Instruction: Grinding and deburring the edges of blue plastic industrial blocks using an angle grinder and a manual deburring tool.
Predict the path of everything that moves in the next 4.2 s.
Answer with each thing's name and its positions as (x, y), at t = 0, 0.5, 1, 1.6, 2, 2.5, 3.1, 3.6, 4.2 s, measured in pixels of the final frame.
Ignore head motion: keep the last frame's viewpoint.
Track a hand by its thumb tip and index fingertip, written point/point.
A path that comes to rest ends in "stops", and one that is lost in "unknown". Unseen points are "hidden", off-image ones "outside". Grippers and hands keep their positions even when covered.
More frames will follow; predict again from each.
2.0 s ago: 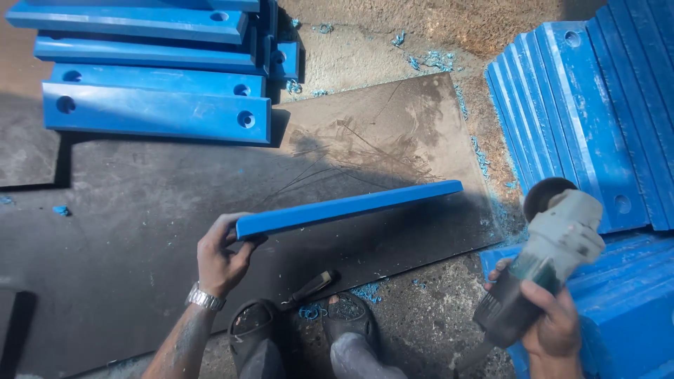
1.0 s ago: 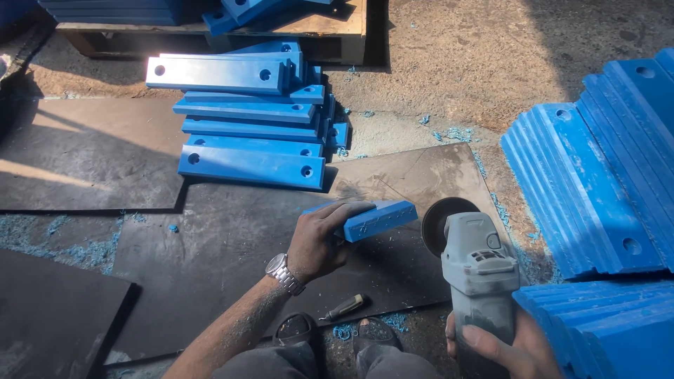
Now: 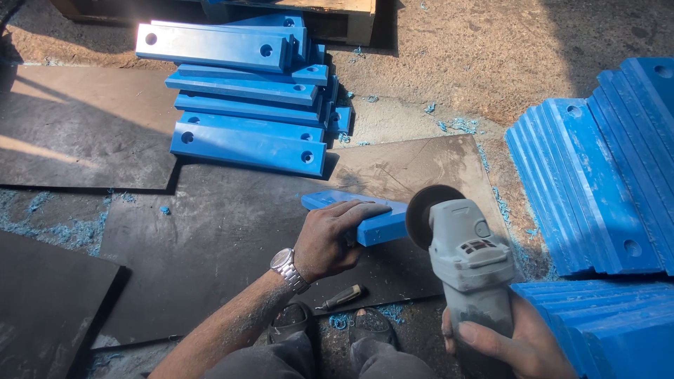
blue plastic block with two holes: (360, 214) (353, 210) (360, 210) (372, 218) (371, 221) (377, 243) (351, 260) (321, 232) (318, 251)
angle grinder: (471, 274) (459, 277) (465, 281) (479, 328) (535, 301) (479, 284) (461, 253) (460, 249) (455, 245)
left hand: (360, 243)/(385, 206) (361, 244)/(383, 204) (369, 246)/(390, 209) (382, 263)/(400, 221) (381, 264)/(400, 224) (378, 259)/(405, 216) (341, 277)/(356, 252) (339, 242)/(350, 215) (339, 275)/(345, 235)
right hand: (465, 329)/(455, 302) (459, 336)/(450, 303) (468, 343)/(451, 305) outside/(542, 338) (551, 336)/(521, 334) (471, 316)/(487, 283) (449, 291)/(470, 257) (447, 281)/(462, 254) (357, 315)/(345, 296)

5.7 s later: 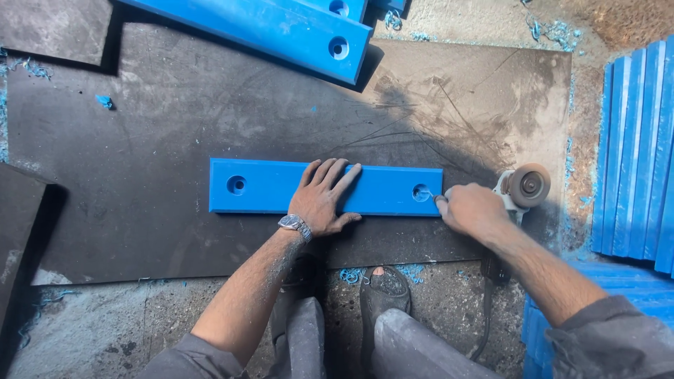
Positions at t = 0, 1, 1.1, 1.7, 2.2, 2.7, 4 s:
blue plastic block with two holes: (325, 188) (341, 184) (368, 173) (394, 165) (386, 161) (385, 165) (346, 208)
manual deburring tool: (447, 197) (412, 228) (396, 230) (335, 184) (335, 185) hidden (412, 246)
left hand: (362, 219)/(357, 165) (334, 215)/(326, 157) (363, 207)/(352, 151) (315, 217)/(296, 160) (316, 216)/(293, 161) (313, 214)/(292, 161) (272, 244)/(286, 233)
right hand: (438, 203)/(454, 208) (411, 235)/(407, 227) (395, 233)/(391, 223) (339, 194)/(335, 180) (337, 192)/(345, 186) (306, 178)/(315, 175) (397, 238)/(389, 243)

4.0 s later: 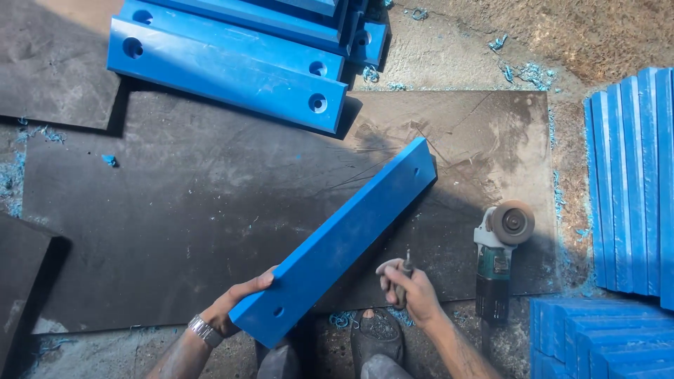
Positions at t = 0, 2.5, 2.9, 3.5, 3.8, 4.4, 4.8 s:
blue plastic block with two holes: (335, 242) outside stops
blue plastic block with two holes: hidden outside (665, 185) (441, 237) (325, 269) (313, 220) (314, 218)
manual deburring tool: (404, 278) outside (654, 246) (517, 333) (417, 302) (420, 229) (422, 223)
right hand: (389, 270)/(383, 275) (638, 249)/outside (613, 245)/(648, 260) (496, 350)/(493, 313) (409, 338)/(421, 265) (422, 241)/(425, 224) (402, 224)/(405, 221)

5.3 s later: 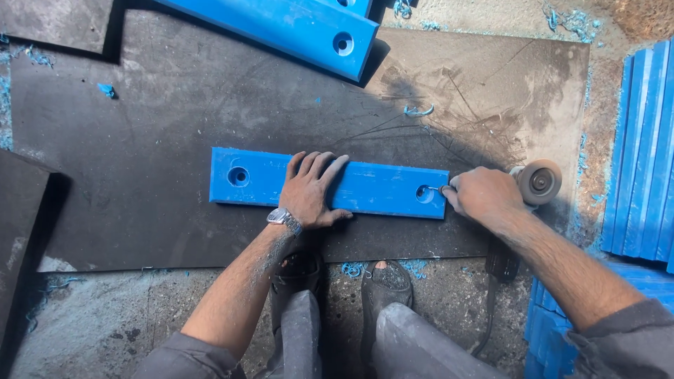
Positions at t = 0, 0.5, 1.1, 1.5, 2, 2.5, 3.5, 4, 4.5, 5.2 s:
manual deburring tool: (449, 191) (447, 211) (446, 234) (433, 244) (425, 248) (418, 256) (448, 286) (435, 271) (423, 257) (431, 265)
left hand: (349, 221)/(345, 157) (349, 219)/(345, 155) (385, 286)/(389, 276) (375, 297)/(383, 290) (376, 289)/(378, 282) (380, 287)/(384, 277) (375, 254)/(382, 242) (360, 237)/(359, 225) (365, 246)/(372, 232) (342, 228)/(341, 216)
right hand: (442, 196)/(460, 199) (426, 190)/(428, 186) (443, 237)/(442, 232) (429, 247)/(430, 240) (423, 251)/(423, 242) (413, 260)/(413, 251) (432, 320)/(426, 307) unknown

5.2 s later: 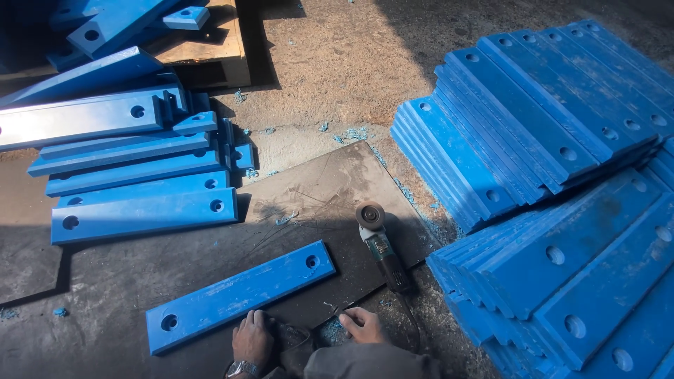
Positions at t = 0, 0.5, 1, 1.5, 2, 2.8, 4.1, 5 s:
blue plastic block with two holes: (241, 297) (241, 297) (241, 297) (241, 297) (241, 297) (241, 297) (266, 294) (286, 260)
manual deburring tool: (343, 315) (326, 326) (331, 323) (338, 325) (342, 318) (334, 317) (316, 292) hidden
left hand: (268, 325)/(265, 316) (283, 347)/(291, 328) (297, 342)/(285, 340) (292, 337)/(285, 336) (293, 329)/(285, 326) (296, 344)/(280, 337) (200, 348)/(178, 304) (245, 328)/(213, 297)
right hand: (341, 316)/(340, 316) (324, 325)/(325, 328) (329, 323)/(329, 326) (336, 329)/(337, 330) (340, 320)/(339, 323) (334, 318)/(332, 319) (312, 294)/(315, 288) (245, 291)/(243, 286)

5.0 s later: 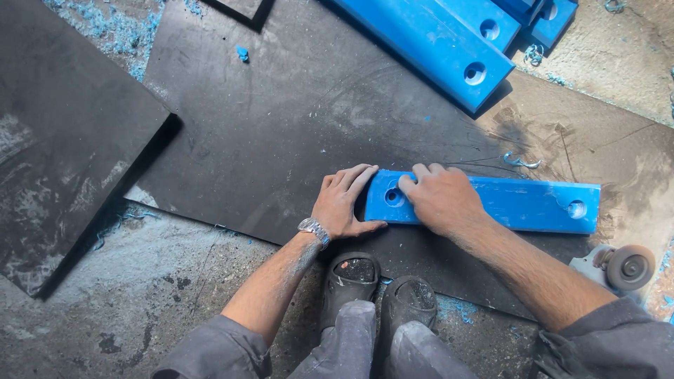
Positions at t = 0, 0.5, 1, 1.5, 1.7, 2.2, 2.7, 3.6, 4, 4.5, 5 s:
blue plastic block with two holes: (482, 203) (477, 203) (481, 205) (495, 206) (494, 208) (511, 217) (504, 224) (463, 212) (462, 212) stops
angle grinder: (611, 276) (611, 276) (611, 276) (611, 276) (611, 276) (611, 276) (595, 307) (630, 324) (625, 318) (568, 295) (544, 287)
manual deburring tool: hidden hidden (409, 194) (452, 287) (435, 296) stops
left hand: (382, 228)/(374, 166) (383, 229)/(373, 168) (383, 229)/(373, 168) (393, 203)/(393, 179) (379, 200)/(385, 189) (415, 243)/(439, 196) (370, 232)/(411, 190) (379, 205)/(392, 185) (378, 204)/(391, 185) stops
right hand: (415, 196)/(414, 187) (399, 227)/(402, 227) (410, 194)/(418, 190) (442, 293)/(453, 281) (443, 303)/(458, 287) (526, 318)/(586, 336) (560, 318)/(570, 315) (604, 343)/(593, 308) (596, 332)/(586, 299) (539, 319)/(537, 273) (509, 314)/(523, 264)

